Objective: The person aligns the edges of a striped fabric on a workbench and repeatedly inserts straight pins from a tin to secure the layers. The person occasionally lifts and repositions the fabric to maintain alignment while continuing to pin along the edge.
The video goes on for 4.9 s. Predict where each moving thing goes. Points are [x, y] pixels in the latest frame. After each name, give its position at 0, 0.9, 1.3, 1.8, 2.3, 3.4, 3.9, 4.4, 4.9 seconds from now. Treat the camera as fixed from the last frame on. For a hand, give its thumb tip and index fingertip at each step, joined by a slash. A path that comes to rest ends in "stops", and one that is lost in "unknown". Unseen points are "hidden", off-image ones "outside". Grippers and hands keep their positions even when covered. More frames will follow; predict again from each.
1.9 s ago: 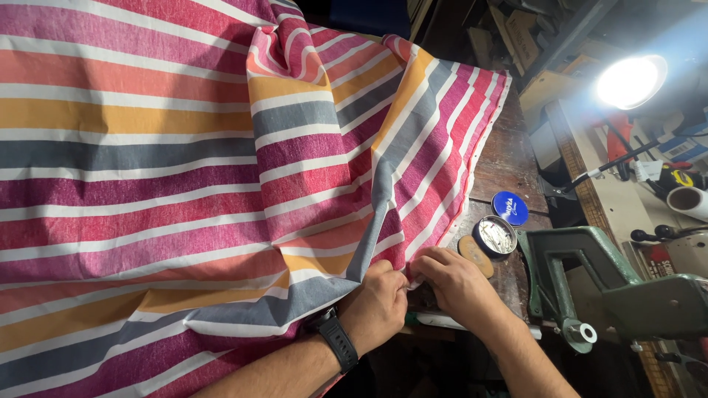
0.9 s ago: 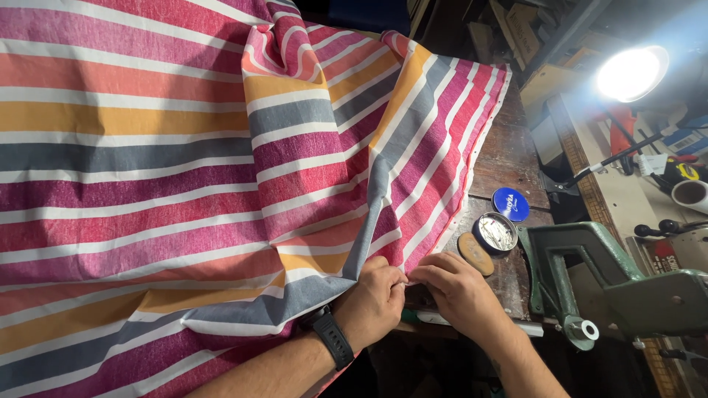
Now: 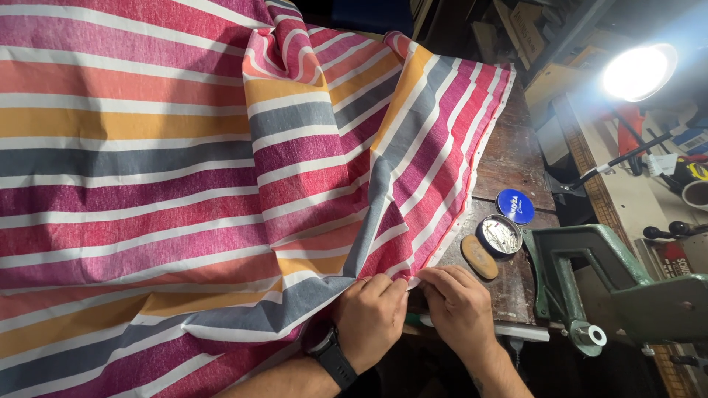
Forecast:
striped fabric: [229, 192] [229, 193] [228, 194] [223, 196] [215, 198] [203, 206] [210, 204] [213, 204] [217, 203]
left hand: [407, 289]/[404, 291] [407, 280]/[401, 294] [408, 282]/[399, 300] [370, 345]/[371, 319] [361, 332]/[383, 322] [348, 348]/[354, 354] [362, 348]/[360, 350] [368, 338]/[373, 341] [370, 334]/[385, 321]
right hand: [428, 279]/[420, 273] [419, 280]/[412, 274] [419, 288]/[422, 264] [423, 318]/[434, 301] [394, 327]/[379, 317] [390, 324]/[381, 317] [394, 326]/[393, 321] [396, 319]/[379, 314] [413, 334]/[402, 324]

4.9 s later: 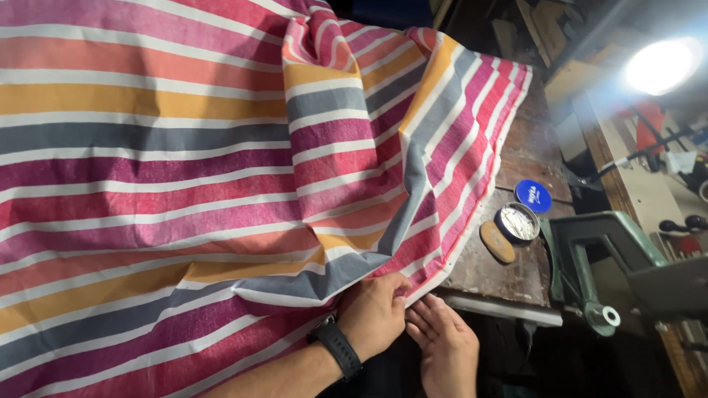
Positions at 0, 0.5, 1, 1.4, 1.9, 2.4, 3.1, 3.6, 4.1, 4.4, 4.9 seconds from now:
striped fabric: [260, 177] [259, 175] [261, 174] [259, 174] [272, 163] [276, 160] [269, 164] [263, 173] stops
straight pin: hidden hidden hidden hidden hidden hidden [518, 206] [419, 273] [408, 275] stops
left hand: [398, 300]/[411, 290] [400, 306]/[417, 301] [399, 306]/[404, 312] [403, 303]/[400, 315] [397, 282]/[402, 287] [396, 273]/[400, 279] [403, 277]/[401, 293] [398, 284]/[400, 287] [393, 287]/[399, 293] [395, 286]/[398, 292] [402, 278]/[398, 288]
right hand: [437, 303]/[425, 296] [428, 292]/[419, 292] [415, 296]/[409, 304] [413, 296]/[406, 298] [504, 241]/[500, 240] [524, 223]/[520, 221] [529, 217]/[519, 210] [444, 280]/[423, 272] [440, 293]/[412, 277] [434, 289]/[410, 277] [418, 289]/[411, 274]

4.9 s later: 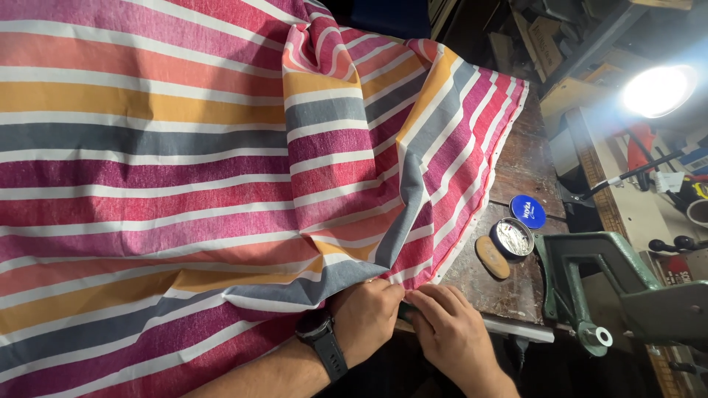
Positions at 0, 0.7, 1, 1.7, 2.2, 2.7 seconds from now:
straight pin: [406, 292] [415, 295] [415, 292] [413, 289] [419, 289] [423, 285]
left hand: [397, 295]/[393, 306] [411, 299]/[400, 309] [408, 300]/[408, 298] [406, 305]/[410, 294] [410, 305]/[413, 296] [403, 320]/[393, 304]
right hand: [415, 309]/[408, 293] [434, 301]/[422, 291] [424, 297]/[419, 287] [415, 301]/[423, 275] [416, 299]/[430, 280] [428, 296]/[428, 284]

